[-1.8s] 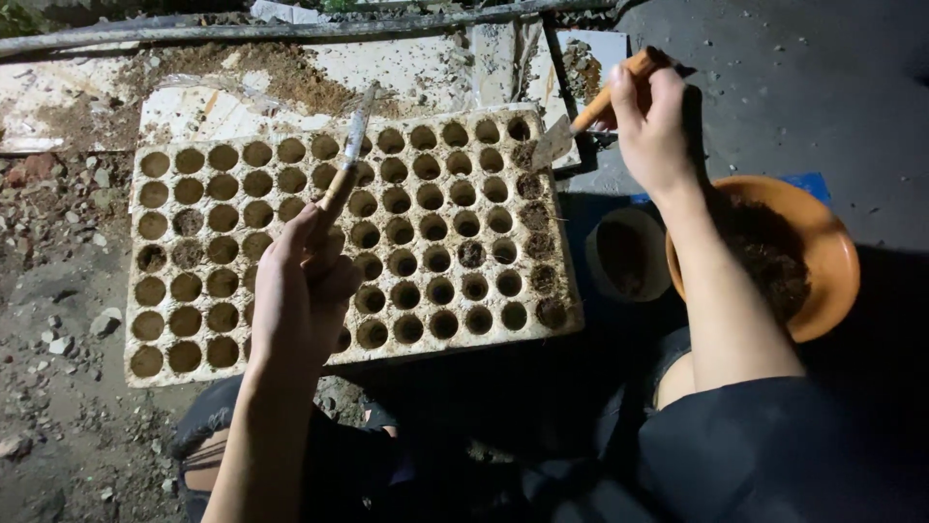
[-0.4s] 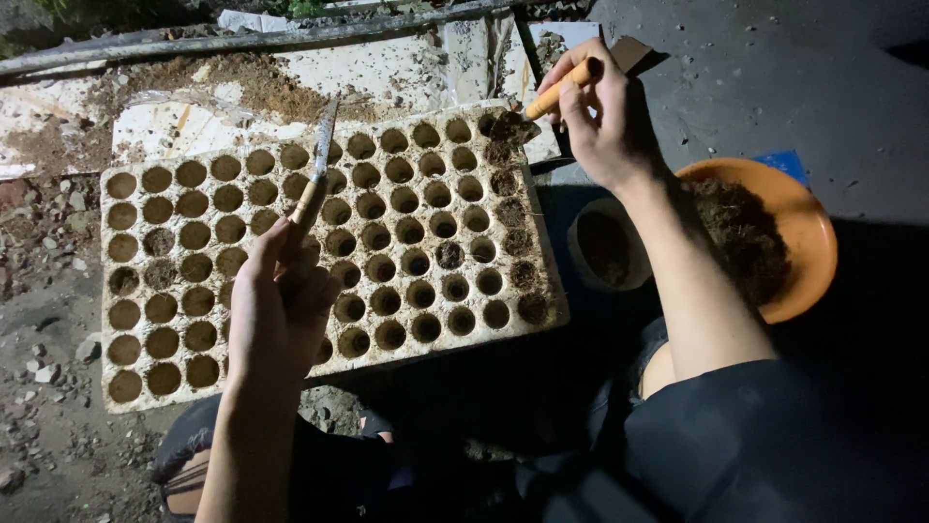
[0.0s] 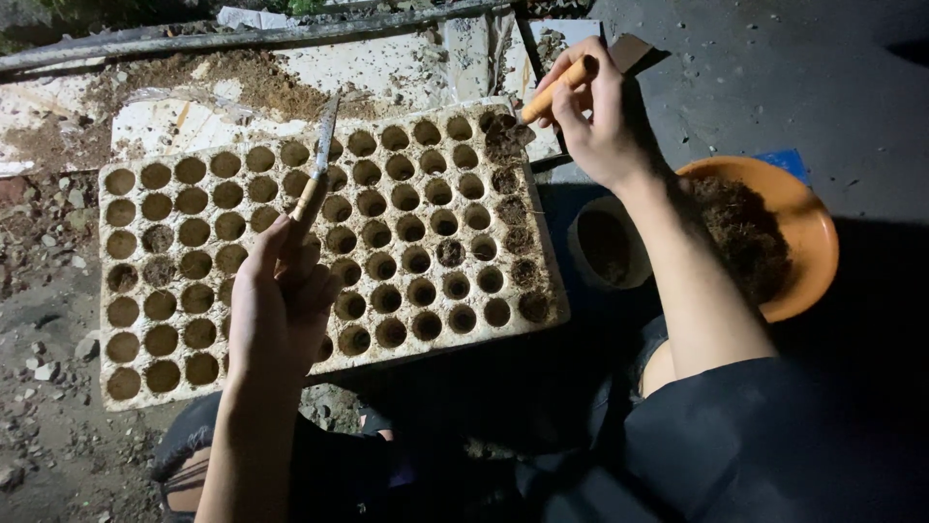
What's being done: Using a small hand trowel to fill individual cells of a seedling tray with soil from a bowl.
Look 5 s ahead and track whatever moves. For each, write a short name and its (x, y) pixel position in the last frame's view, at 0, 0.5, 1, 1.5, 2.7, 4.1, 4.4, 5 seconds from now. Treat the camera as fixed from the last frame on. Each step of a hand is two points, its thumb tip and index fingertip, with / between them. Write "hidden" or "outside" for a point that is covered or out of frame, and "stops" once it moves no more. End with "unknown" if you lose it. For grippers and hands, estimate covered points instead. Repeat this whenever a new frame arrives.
small shovel trowel with orange wooden handle: (541, 102) (558, 89) (595, 95) (565, 99) (571, 101) (557, 101) (621, 62) (794, 150)
narrow metal trowel with pale wooden handle: (316, 177) (314, 176) (314, 176) (316, 176) (320, 176) (320, 174) (319, 178) (291, 174)
left hand: (279, 224)/(287, 242) (277, 224)/(289, 237) (277, 221)/(289, 232) (278, 224)/(292, 233) (280, 224)/(293, 238) (281, 222)/(297, 236) (280, 228)/(292, 241) (319, 278)/(302, 232)
right hand: (551, 78)/(554, 80) (573, 63)/(576, 58) (628, 54)/(619, 64) (583, 63)/(583, 67) (585, 66)/(585, 71) (568, 68)/(574, 67) (691, 7)/(675, 13) (891, 103)/(843, 128)

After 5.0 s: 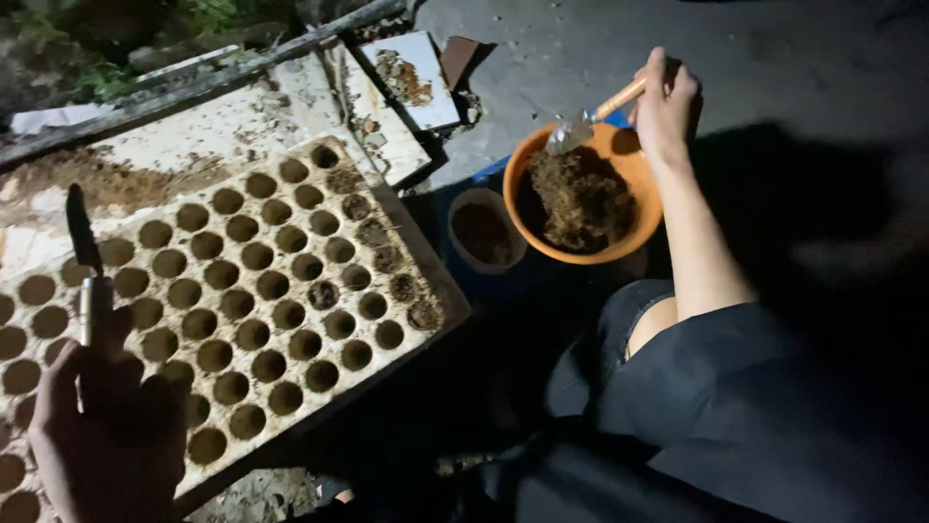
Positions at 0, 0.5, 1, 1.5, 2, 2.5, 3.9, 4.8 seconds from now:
small shovel trowel with orange wooden handle: (605, 109) (545, 144) (541, 147) (560, 154) (579, 154) (582, 156) (578, 158) (575, 134)
narrow metal trowel with pale wooden handle: (93, 283) (120, 272) (114, 272) stops
left hand: (166, 378)/(130, 338) (180, 365)/(141, 316) (173, 362)/(143, 319) (180, 355)/(140, 301) (186, 356)/(154, 316) (184, 358)/(149, 309) (178, 359)/(148, 309) (184, 361)/(158, 301)
right hand: (659, 50)/(635, 80) (544, 105)/(548, 112) (544, 107)/(547, 120) (569, 118)/(567, 134) (599, 120)/(587, 137) (606, 123)/(594, 143) (601, 123)/(589, 142) (592, 100)/(586, 110)

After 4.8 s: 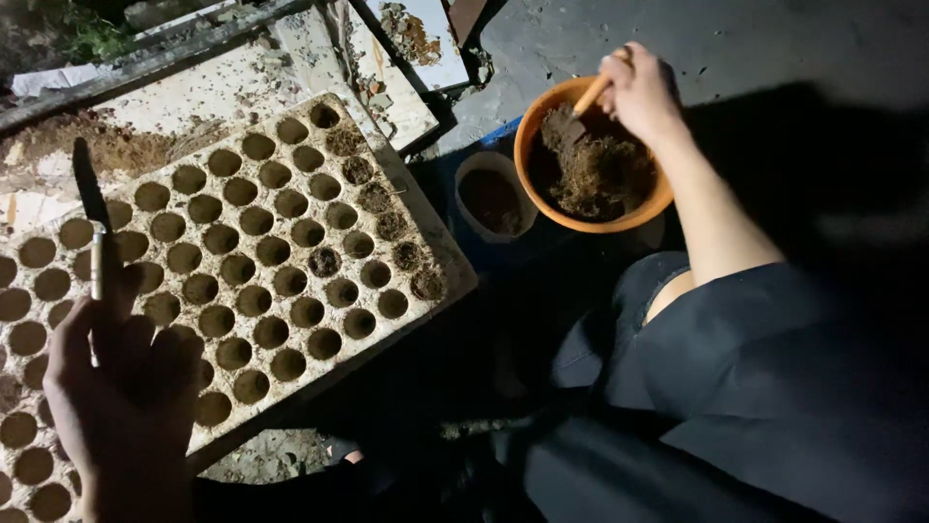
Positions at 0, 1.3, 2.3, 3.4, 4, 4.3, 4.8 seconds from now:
small shovel trowel with orange wooden handle: (588, 100) (575, 120) (586, 127) (523, 81) (379, 43) (363, 55) (346, 51)
narrow metal trowel with pale wooden handle: (97, 238) (94, 241) (89, 240) (149, 234) (135, 242) (142, 239) (142, 238)
left hand: (179, 334)/(150, 272) (170, 332)/(139, 281) (172, 336)/(138, 293) (132, 296)/(173, 272) (113, 308)/(167, 286) stops
right hand: (607, 63)/(600, 74) (592, 76)/(590, 95) (614, 87)/(603, 105) (571, 30)/(556, 61) outside/(396, 6) (359, 5)/(370, 25) (346, 6)/(350, 22)

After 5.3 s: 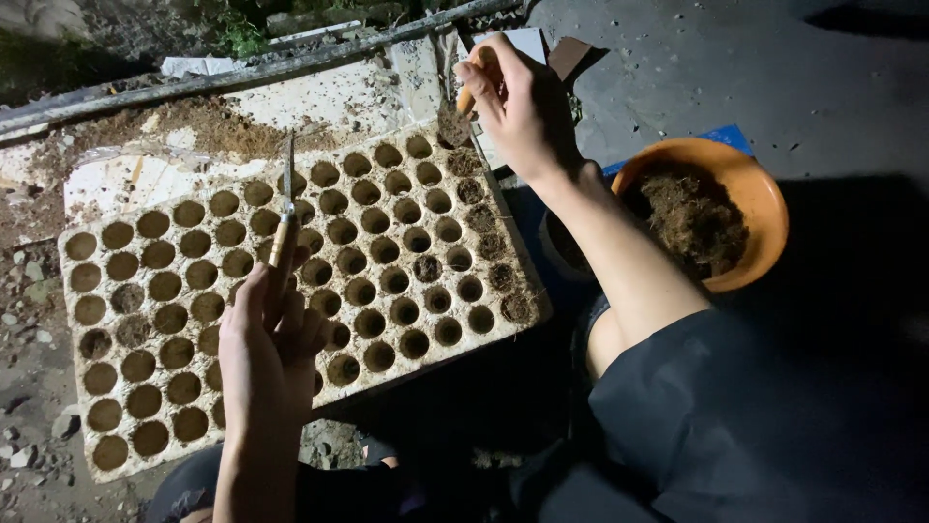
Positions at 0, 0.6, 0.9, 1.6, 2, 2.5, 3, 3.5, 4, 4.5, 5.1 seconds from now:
small shovel trowel with orange wooden handle: (466, 99) (596, 96) (720, 186) (732, 179) (727, 174) (720, 187) (721, 185) (722, 186) (737, 181) (764, 67) (538, 95)
narrow metal trowel with pale wooden handle: (286, 215) (332, 256) (293, 321) (284, 340) (327, 339) (331, 335) (333, 333) (331, 331) (337, 324) (335, 284) (316, 284)
left hand: (254, 270)/(294, 262) (297, 314)/(317, 305) (256, 384)/(267, 358) (276, 339)/(296, 341) (286, 370)/(315, 364) (295, 377)/(316, 368) (293, 374)/(315, 369) (286, 369)/(312, 366) (293, 360)/(321, 357) (303, 340)/(334, 339) (295, 336)/(322, 335)
right hand: (457, 65)/(463, 76) (668, 63)/(631, 77) (763, 168)/(747, 169) (751, 157)/(745, 168) (760, 149)/(748, 159) (765, 160)/(741, 178) (764, 163)/(736, 182) (771, 167)/(743, 185) (800, 165)/(771, 179) (851, 39)/(795, 66) (581, 58)/(556, 88)

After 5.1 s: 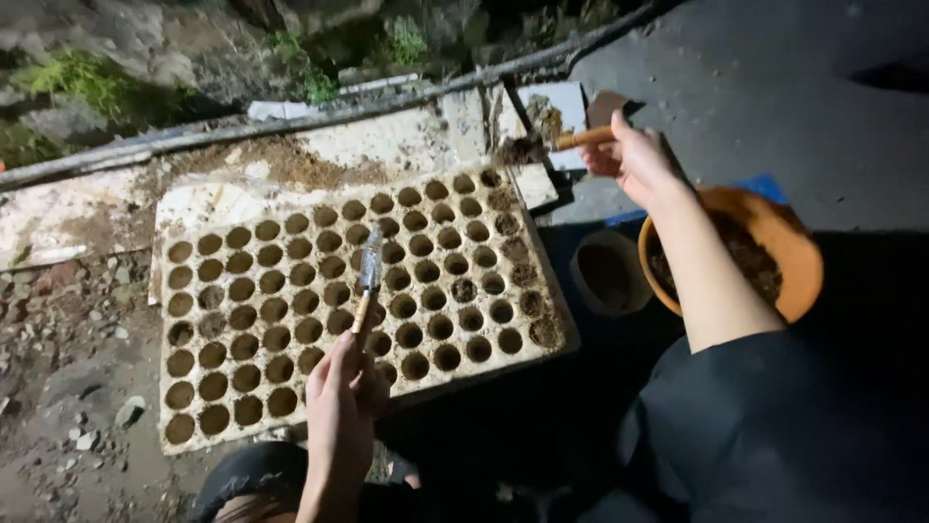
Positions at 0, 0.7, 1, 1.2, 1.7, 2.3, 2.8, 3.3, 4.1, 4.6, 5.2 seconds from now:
small shovel trowel with orange wooden handle: (572, 141) (526, 137) (520, 136) (514, 140) (510, 135) (510, 136) (510, 135) (507, 147) (512, 138) (505, 149) (511, 143)
narrow metal trowel with pale wooden handle: (366, 295) (386, 296) (386, 295) (388, 295) stops
left hand: (344, 340)/(367, 342) (360, 340)/(379, 341) (361, 339)/(378, 351) (361, 340)/(379, 341) (361, 339)/(380, 343) (364, 339)/(379, 350) (366, 338)/(385, 335) (365, 340)/(382, 336) (365, 339)/(384, 342) (364, 339)/(381, 348) (367, 335)/(390, 326)
right hand: (613, 111)/(589, 135) (535, 98)/(537, 106) (520, 105)/(523, 109) (510, 111)/(513, 119) (511, 110)/(508, 110) (520, 112)/(513, 117) (525, 116)/(518, 119) (503, 125)/(509, 127) (516, 116)/(508, 120) (503, 124)/(505, 131) (517, 120)/(514, 121)

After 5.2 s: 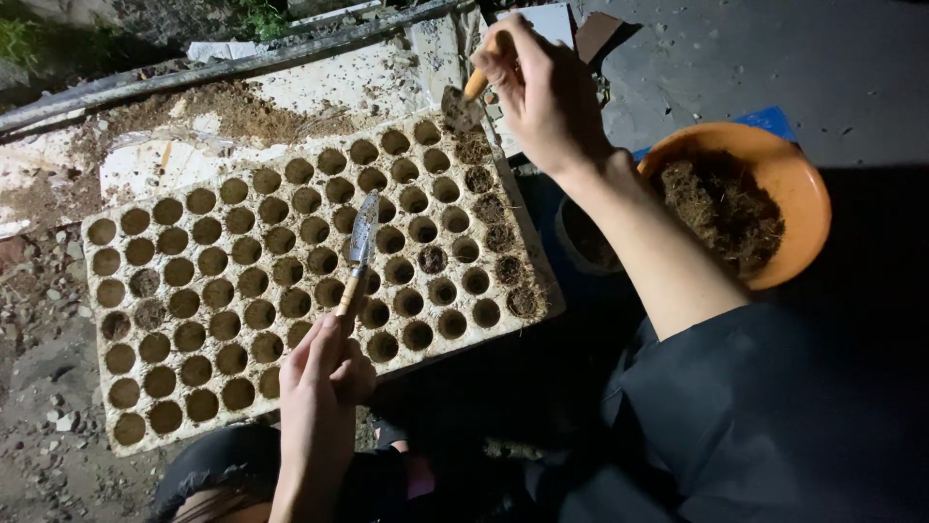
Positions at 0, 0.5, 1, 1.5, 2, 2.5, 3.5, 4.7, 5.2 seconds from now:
small shovel trowel with orange wooden handle: (478, 81) (486, 79) (480, 85) (485, 70) (478, 79) (468, 93) (496, 51) (484, 133) (484, 140)
narrow metal trowel with pale wooden handle: (356, 272) (355, 271) (353, 271) (355, 270) (355, 271) (357, 273) (368, 229) (378, 134) (377, 144)
left hand: (327, 320)/(355, 307) (328, 321)/(350, 319) (325, 323)/(344, 332) (328, 322)/(356, 316) (327, 324)/(351, 327) (328, 322)/(355, 321) (347, 265)/(357, 258) (363, 132)/(372, 153) (364, 143)/(379, 151)
right hand: (480, 51)/(481, 52) (487, 43)/(489, 51) (472, 45)/(484, 57) (500, 40)/(484, 46) (487, 51)/(472, 27) (480, 62)/(468, 64) (524, 4)/(515, 8) (532, 91)/(521, 111) (525, 103)/(490, 138)

